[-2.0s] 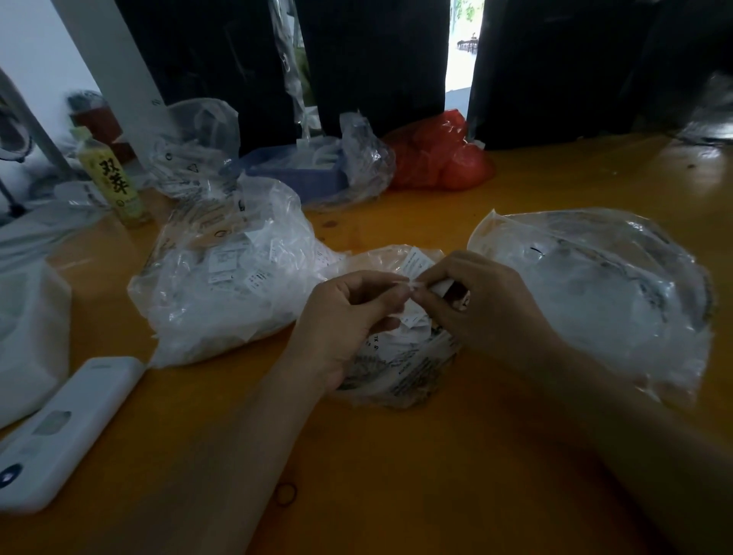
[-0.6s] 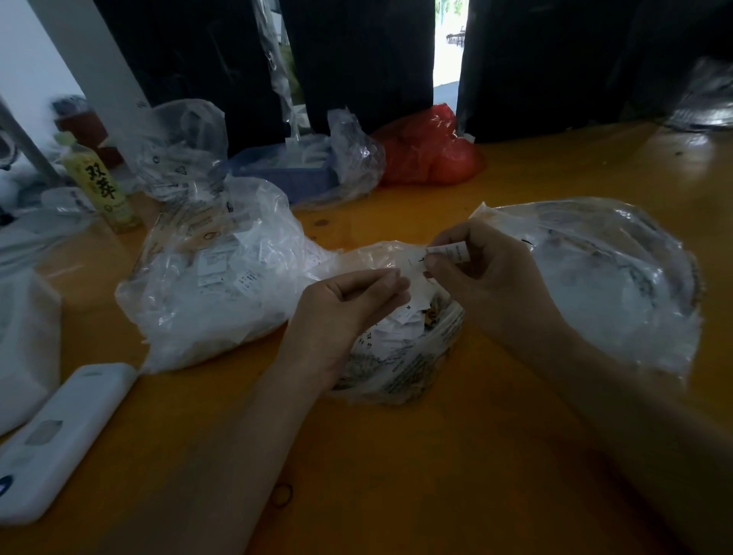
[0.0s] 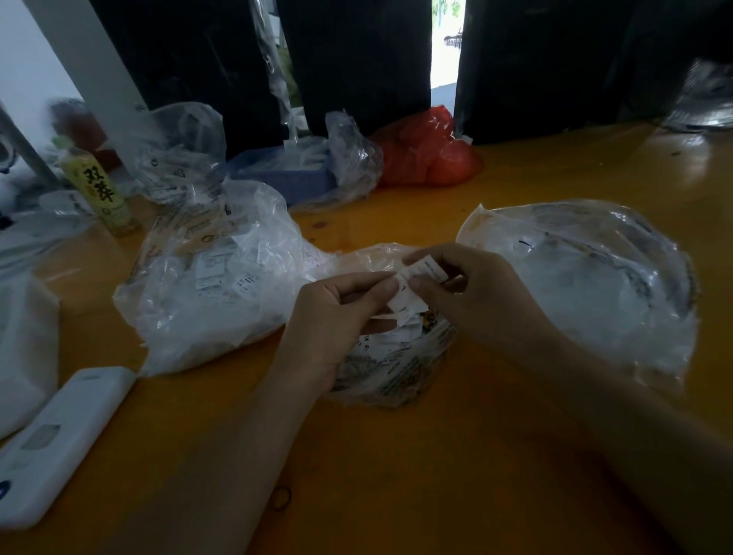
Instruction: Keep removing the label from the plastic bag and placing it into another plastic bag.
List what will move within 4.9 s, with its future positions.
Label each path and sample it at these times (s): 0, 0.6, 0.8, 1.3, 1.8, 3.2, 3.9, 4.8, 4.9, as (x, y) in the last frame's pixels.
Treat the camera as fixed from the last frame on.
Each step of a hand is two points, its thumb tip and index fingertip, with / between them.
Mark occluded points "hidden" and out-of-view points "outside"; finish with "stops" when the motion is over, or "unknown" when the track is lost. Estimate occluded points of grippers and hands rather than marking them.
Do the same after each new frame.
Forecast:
white printed label: (421, 274) (396, 272) (342, 227) hidden hidden hidden hidden hidden hidden
small clear plastic pouch: (392, 289) (391, 278) (339, 230) hidden hidden hidden hidden hidden hidden
small clear plastic pouch: hidden hidden hidden hidden hidden (395, 298) (373, 276) stops
left hand: (395, 279)/(396, 271) (391, 275)/(387, 261) (326, 239)/(321, 208) (217, 255)/(224, 237) (213, 261)/(224, 246) (381, 283)/(391, 288) (371, 266)/(376, 265) stops
right hand: (412, 275)/(405, 255) (417, 268)/(415, 257) (441, 245)/(441, 244) (561, 284)/(557, 291) (522, 246)/(514, 242) (404, 285)/(410, 289) (408, 301)/(427, 298) (435, 252)/(437, 259) (436, 259)/(439, 261)

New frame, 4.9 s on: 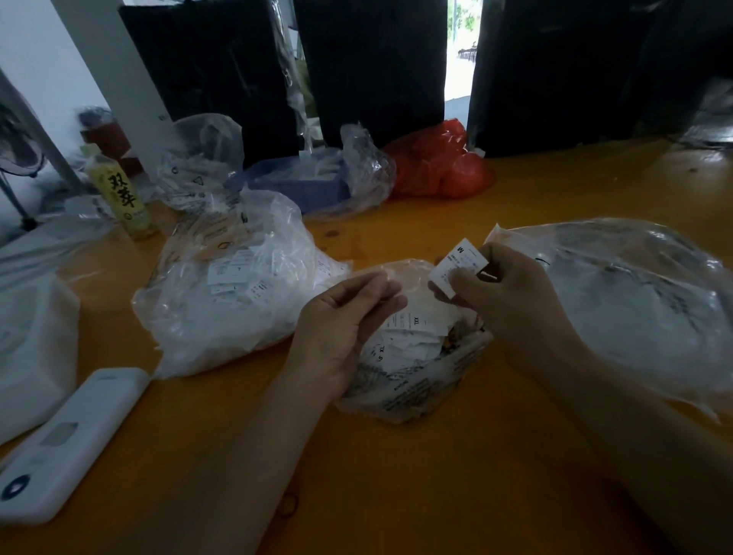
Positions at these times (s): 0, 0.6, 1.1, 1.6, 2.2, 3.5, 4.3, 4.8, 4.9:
small clear plastic pouch: (385, 285) (393, 285) (404, 298) (406, 295) (398, 292) hidden hidden hidden hidden
white printed label: (457, 267) (433, 272) (419, 297) (407, 296) (397, 292) hidden hidden hidden hidden
small clear plastic pouch: hidden hidden hidden hidden hidden hidden hidden (527, 232) (491, 232)
left hand: (381, 279)/(385, 275) (391, 288)/(398, 281) (399, 290)/(404, 282) (398, 283)/(400, 277) (407, 286)/(407, 274) (291, 269)/(312, 238) (376, 299)/(404, 298) (391, 292)/(419, 287) (409, 285)/(428, 281)
right hand: (447, 271)/(450, 274) (448, 258)/(442, 263) (431, 281)/(427, 283) (429, 276)/(430, 275) (426, 284)/(424, 276) (553, 236)/(574, 270) (556, 245)/(554, 224) (525, 231)/(517, 208) (491, 247)/(486, 210)

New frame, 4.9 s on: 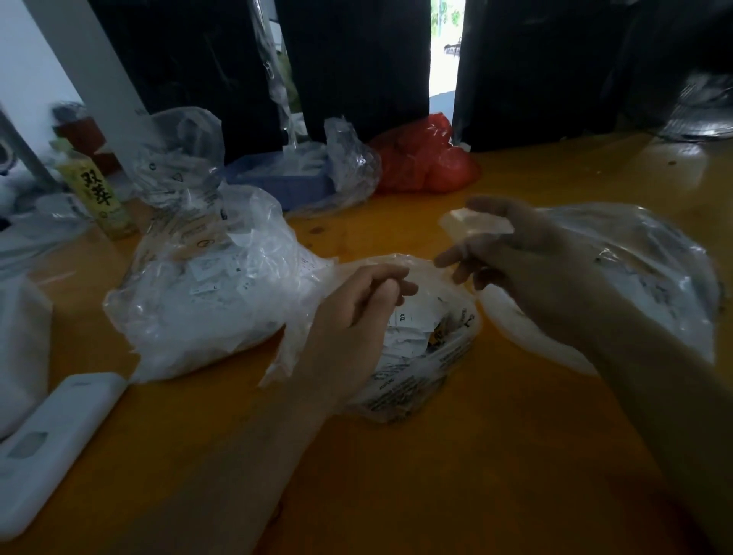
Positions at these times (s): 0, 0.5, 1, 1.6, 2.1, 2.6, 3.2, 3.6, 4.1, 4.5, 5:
small clear plastic pouch: (475, 225) (400, 305) (348, 271) (368, 282) (399, 296) (394, 301) (375, 289) (375, 283) (377, 287) (386, 295) (383, 294)
white XXL size label: hidden hidden hidden hidden hidden hidden (445, 257) (428, 258) (416, 277) (408, 289) (385, 294)
left hand: (393, 281)/(413, 276) (396, 290)/(406, 286) (346, 260)/(351, 263) (354, 271)/(369, 270) (405, 302)/(395, 284) (395, 296)/(393, 289) (377, 285)/(380, 281) (376, 282)/(383, 279) (377, 281)/(384, 280) (387, 283)/(389, 277) (381, 277)/(385, 273)
right hand: (475, 240)/(470, 203) (409, 289)/(412, 282) (404, 320)/(395, 300) (424, 264)/(426, 274) (407, 282)/(415, 294) (401, 284)/(407, 290) (436, 262)/(454, 230) (442, 251)/(440, 243) (428, 267)/(424, 258) (415, 282)/(410, 266) (407, 276)/(408, 275)

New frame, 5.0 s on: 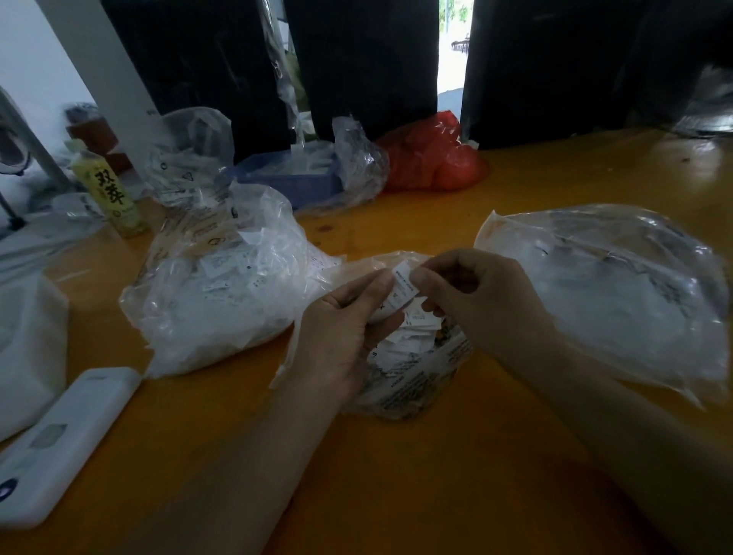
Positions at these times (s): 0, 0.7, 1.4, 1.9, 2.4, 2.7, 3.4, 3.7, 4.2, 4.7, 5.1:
small clear plastic pouch: hidden hidden hidden hidden (432, 293) (422, 284) (404, 284) (406, 287) (389, 289) (382, 281) (377, 274)
left hand: (390, 274)/(394, 271) (225, 259)/(218, 243) (254, 232)/(272, 214) (361, 266)/(386, 259) (422, 300)/(433, 299) (402, 294)/(393, 284) (384, 285)/(384, 272) (386, 282)/(392, 268) (389, 287)/(383, 278) (378, 276)/(381, 268) (369, 268)/(380, 267)
right hand: (416, 274)/(417, 273) (560, 272)/(560, 287) (565, 259)/(570, 280) (503, 245)/(509, 276) (438, 284)/(454, 313) (448, 274)/(452, 305) (420, 269)/(419, 277) (427, 273)/(429, 287) (417, 291)/(426, 310) (428, 294)/(425, 297) (420, 282)/(428, 295)

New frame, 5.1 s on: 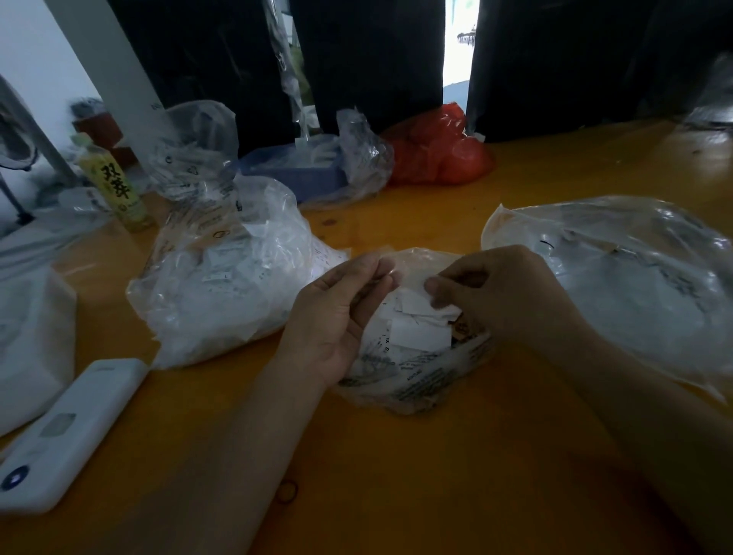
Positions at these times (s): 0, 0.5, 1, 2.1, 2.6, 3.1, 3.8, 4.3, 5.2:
small clear plastic pouch: (381, 267) (388, 273) (394, 275) (405, 274) hidden hidden hidden hidden hidden
white XL size label: (431, 302) (456, 242) (434, 271) (408, 272) hidden hidden hidden hidden hidden
small clear plastic pouch: hidden hidden hidden hidden hidden hidden (428, 290) (438, 305) (415, 294)
left hand: (374, 260)/(385, 260) (384, 266)/(394, 265) (393, 270)/(399, 265) (403, 267)/(408, 253) (203, 245)/(201, 228) (224, 257)/(218, 226) (420, 273)/(430, 265) (419, 287)/(422, 276) (402, 282)/(411, 273)
right hand: (425, 274)/(434, 288) (457, 243)/(459, 233) (431, 271)/(435, 262) (431, 262)/(429, 257) (549, 265)/(550, 283) (541, 282)/(568, 281) (429, 275)/(426, 294) (426, 282)/(421, 302) (424, 273)/(422, 279)

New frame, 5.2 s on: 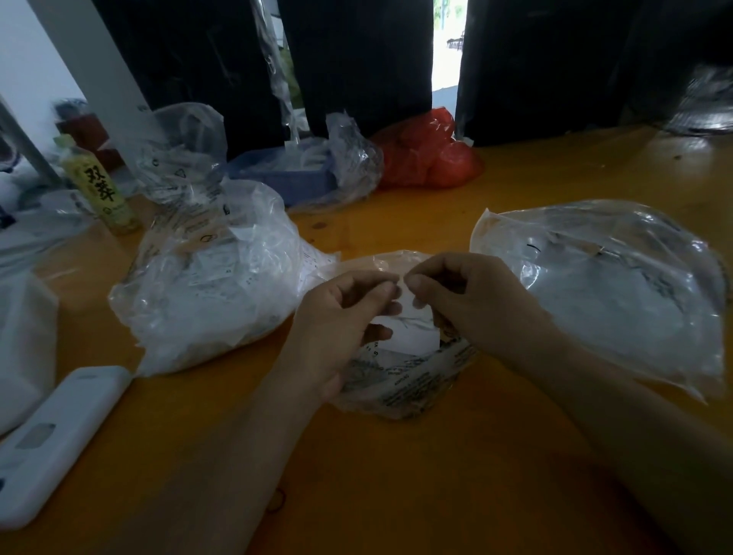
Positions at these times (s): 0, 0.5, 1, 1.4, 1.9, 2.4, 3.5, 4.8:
small clear plastic pouch: (403, 298) (381, 289) (383, 278) (376, 275) (379, 275) (382, 276) (381, 281) (390, 283)
white M size label: (409, 338) (409, 338) (412, 336) (412, 277) (449, 242) (434, 262) (406, 279) (396, 279)
left hand: (390, 286)/(398, 277) (383, 286)/(378, 275) (379, 276)/(380, 268) (368, 268)/(375, 264) (369, 270)/(377, 265) (371, 271)/(378, 266) (379, 268)/(382, 259) (381, 269)/(383, 263)
right hand: (412, 277)/(410, 283) (399, 309)/(406, 303) (415, 337)/(413, 304) (428, 266)/(432, 267) (446, 250)/(472, 217) (438, 250)/(433, 249) (418, 266)/(423, 254) (425, 266)/(427, 262)

